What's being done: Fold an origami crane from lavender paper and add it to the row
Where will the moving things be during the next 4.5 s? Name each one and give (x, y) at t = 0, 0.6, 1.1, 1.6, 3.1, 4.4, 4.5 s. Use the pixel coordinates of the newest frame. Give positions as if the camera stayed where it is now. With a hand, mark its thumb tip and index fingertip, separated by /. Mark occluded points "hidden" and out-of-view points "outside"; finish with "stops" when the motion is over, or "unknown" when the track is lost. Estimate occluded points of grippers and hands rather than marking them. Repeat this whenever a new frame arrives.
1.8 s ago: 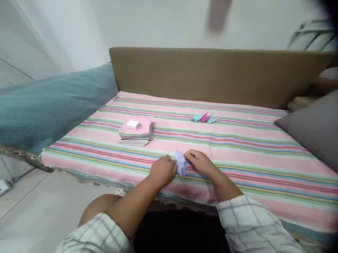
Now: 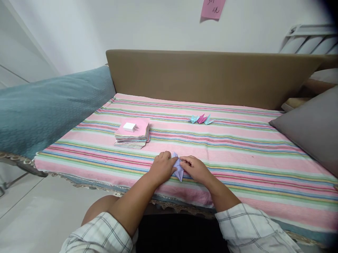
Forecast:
left hand: (175, 169)/(178, 159) (174, 169)/(176, 156) (178, 169)/(180, 171) (180, 170)/(180, 172) (180, 178)/(178, 174) (182, 184)/(180, 174) (182, 182)/(180, 175)
right hand: (181, 163)/(178, 159) (179, 163)/(176, 159) (184, 164)/(179, 160) (186, 167)/(180, 162) (184, 169)/(178, 162) stops

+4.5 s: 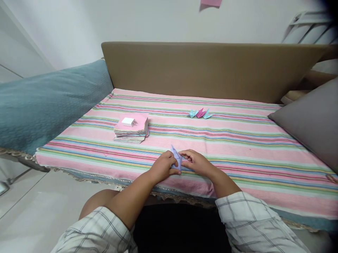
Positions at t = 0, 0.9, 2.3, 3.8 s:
left hand: (180, 174)/(178, 168) (176, 169)/(176, 168) (178, 176)/(177, 164) (179, 177)/(176, 168)
right hand: (182, 164)/(177, 155) (181, 163)/(178, 154) (180, 158)/(175, 151) (175, 149)/(174, 147)

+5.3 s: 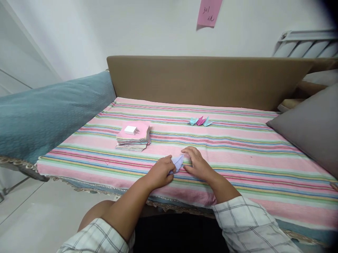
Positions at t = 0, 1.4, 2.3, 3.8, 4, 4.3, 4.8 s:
left hand: (171, 174)/(176, 174) (176, 168)/(172, 171) (177, 170)/(175, 164) (179, 169)/(178, 162) stops
right hand: (186, 166)/(181, 152) (187, 167)/(188, 169) (187, 168)/(189, 170) (190, 167)/(190, 169) (191, 168)/(190, 169) (192, 167)/(190, 165) (192, 166)/(190, 164)

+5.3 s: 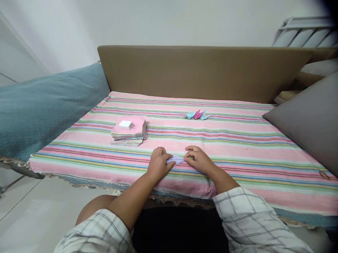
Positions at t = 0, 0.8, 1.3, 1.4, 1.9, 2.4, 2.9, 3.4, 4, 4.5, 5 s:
lavender origami paper: (177, 159) (180, 160) (179, 159) (179, 159) (179, 159) (177, 159) (174, 159) (171, 161) (167, 160) stops
left hand: (174, 162)/(173, 156) (174, 167)/(180, 165) (173, 169)/(181, 164) (173, 168)/(181, 164) (173, 169)/(182, 164) (173, 169)/(182, 164) (171, 171)/(178, 167) (166, 160)/(167, 159) (164, 160)/(164, 155) (163, 160)/(164, 157) (163, 160)/(162, 158)
right hand: (185, 159)/(184, 161) (187, 159)/(185, 159) (192, 165)/(181, 161) (192, 166)/(181, 161) (191, 165)/(184, 162) (183, 174)/(177, 161) (182, 176)/(176, 164) (174, 161)/(177, 165) (173, 163)/(170, 157) (173, 163)/(170, 158) (169, 163)/(170, 158)

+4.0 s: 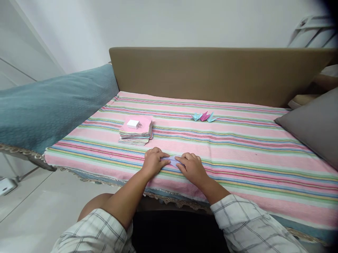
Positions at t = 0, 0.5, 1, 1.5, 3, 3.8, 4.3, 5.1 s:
left hand: (169, 160)/(169, 155) (168, 160)/(169, 157) (168, 160)/(167, 158) (166, 160)/(166, 158) (171, 164)/(170, 158) (166, 170)/(175, 166) (172, 170)/(179, 168) (173, 171)/(179, 168)
right hand: (178, 164)/(175, 158) (178, 164)/(175, 158) (174, 163)/(175, 159) (175, 163)/(175, 159) (174, 164)/(175, 159) (174, 163)/(175, 159) (185, 163)/(181, 163) (188, 167)/(180, 167)

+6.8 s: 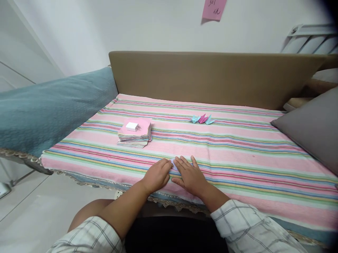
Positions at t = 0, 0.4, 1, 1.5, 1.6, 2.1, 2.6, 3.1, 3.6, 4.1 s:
left hand: (166, 173)/(175, 168) (165, 172)/(173, 168) (164, 173)/(175, 166) (166, 176)/(174, 168) (166, 176)/(172, 167) (164, 177)/(165, 166) (171, 164)/(173, 158) (172, 166)/(173, 160) (165, 164)/(165, 161) (162, 163)/(163, 163)
right hand: (173, 177)/(173, 161) (173, 178)/(173, 161) (173, 177)/(173, 161) (176, 168)/(173, 161) stops

